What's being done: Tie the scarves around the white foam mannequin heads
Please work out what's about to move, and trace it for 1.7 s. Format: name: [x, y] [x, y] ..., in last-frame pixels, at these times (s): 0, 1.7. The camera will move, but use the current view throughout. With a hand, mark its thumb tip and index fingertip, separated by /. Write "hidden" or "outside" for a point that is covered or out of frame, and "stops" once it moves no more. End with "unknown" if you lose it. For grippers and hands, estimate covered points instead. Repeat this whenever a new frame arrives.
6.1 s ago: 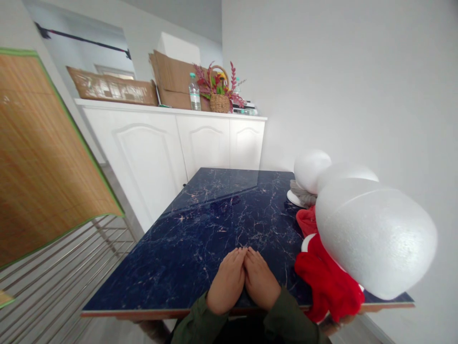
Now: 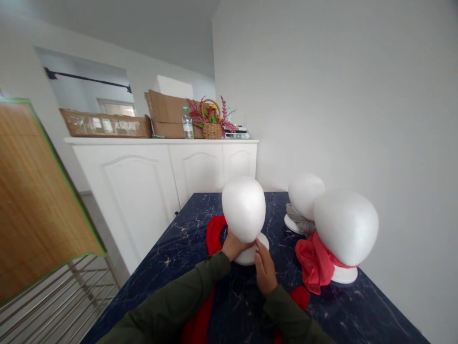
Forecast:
white foam mannequin head: [244, 216] [184, 197]
left hand: [254, 243]/[241, 218] [197, 236]/[181, 224]
right hand: [257, 255]/[256, 239] [351, 269]/[352, 274]

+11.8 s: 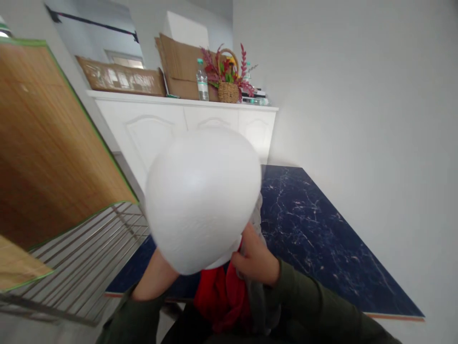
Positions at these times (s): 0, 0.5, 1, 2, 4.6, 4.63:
white foam mannequin head: [204, 201] [142, 233] [136, 232] [136, 232] [284, 179] [290, 181]
left hand: [193, 246]/[192, 220] [152, 270]/[140, 247] unknown
right hand: [239, 253]/[232, 215] [192, 271]/[175, 238] [274, 234]/[269, 225] [270, 248]/[261, 234] unknown

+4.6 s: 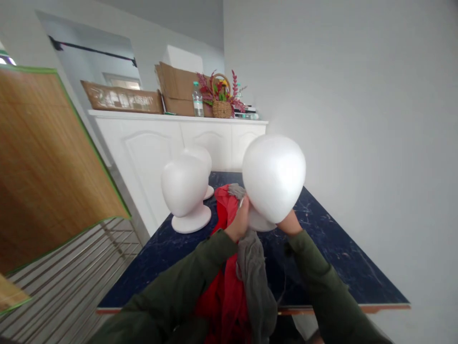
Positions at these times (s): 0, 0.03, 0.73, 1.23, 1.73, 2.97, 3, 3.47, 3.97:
white foam mannequin head: [273, 182] [279, 184] [290, 198] stops
gray scarf: [254, 272] [254, 272] [254, 272] [246, 235] [251, 234] hidden hidden [333, 204] [321, 223]
left hand: [245, 196]/[257, 191] [253, 195]/[265, 191] [261, 208]/[262, 204] [242, 220]/[243, 215] [239, 221]/[243, 216] unknown

